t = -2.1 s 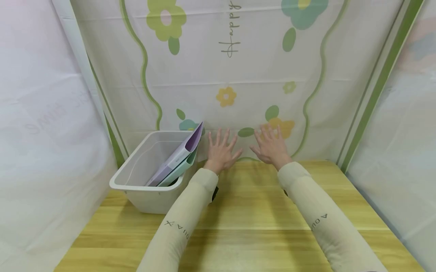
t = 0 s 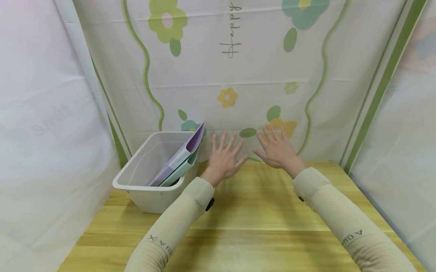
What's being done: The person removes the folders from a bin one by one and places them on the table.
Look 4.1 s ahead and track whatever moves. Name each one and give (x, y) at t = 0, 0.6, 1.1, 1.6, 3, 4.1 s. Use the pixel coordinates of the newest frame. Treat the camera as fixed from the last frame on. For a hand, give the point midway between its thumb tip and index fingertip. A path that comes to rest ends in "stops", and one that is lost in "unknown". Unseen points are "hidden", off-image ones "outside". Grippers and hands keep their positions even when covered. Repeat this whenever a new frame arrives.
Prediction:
right hand: (257, 142) (257, 143) (256, 144) (255, 145) (251, 147) (246, 153)

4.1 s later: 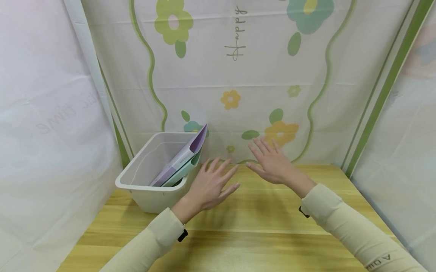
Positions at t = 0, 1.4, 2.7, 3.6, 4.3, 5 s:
left hand: (238, 177) (224, 183) (196, 186) (172, 182) (162, 184) (156, 189)
right hand: (249, 155) (238, 160) (222, 154) (214, 149) (204, 150) (197, 151)

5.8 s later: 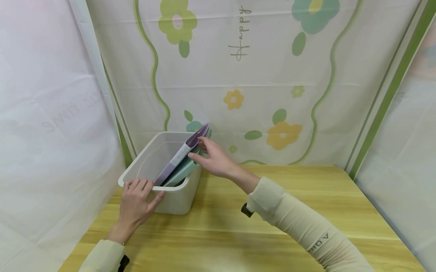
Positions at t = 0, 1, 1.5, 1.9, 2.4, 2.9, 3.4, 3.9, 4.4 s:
purple folder: (179, 156) (175, 155) (175, 156) (171, 156) (171, 155) (170, 156) (171, 154) (171, 153) (172, 146)
right hand: (193, 145) (178, 149) (177, 145) (178, 144) (178, 140) (177, 141) (175, 140) (176, 137) (178, 133)

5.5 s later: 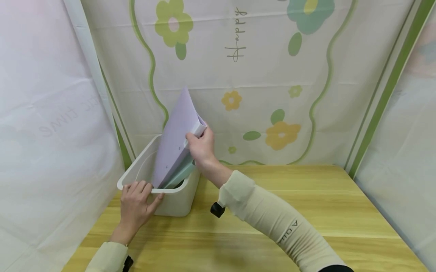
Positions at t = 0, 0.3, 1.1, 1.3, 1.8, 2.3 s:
purple folder: (175, 139) (177, 137) (180, 134) (181, 134) (183, 133) (188, 130)
right hand: (188, 128) (191, 126) (198, 122) (199, 123) (204, 121) (210, 118)

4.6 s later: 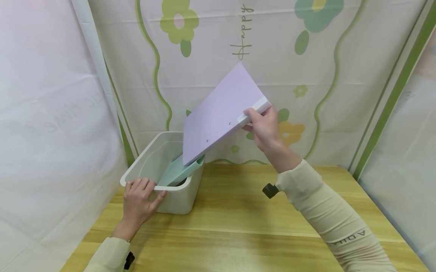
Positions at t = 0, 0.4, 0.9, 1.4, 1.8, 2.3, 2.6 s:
purple folder: (222, 113) (225, 112) (230, 110) (235, 115) (241, 115) (246, 118) (249, 125)
right hand: (247, 104) (252, 102) (262, 98) (273, 98) (280, 98) (287, 100) (293, 101)

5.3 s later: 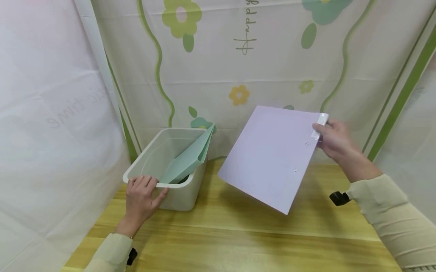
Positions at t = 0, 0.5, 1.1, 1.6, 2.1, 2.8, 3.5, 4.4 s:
purple folder: (273, 155) (265, 169) (255, 174) (248, 178) (242, 183) (239, 186) (238, 188) (236, 192)
right hand: (316, 120) (304, 132) (291, 137) (282, 140) (274, 143) (267, 147) (265, 150) (261, 157)

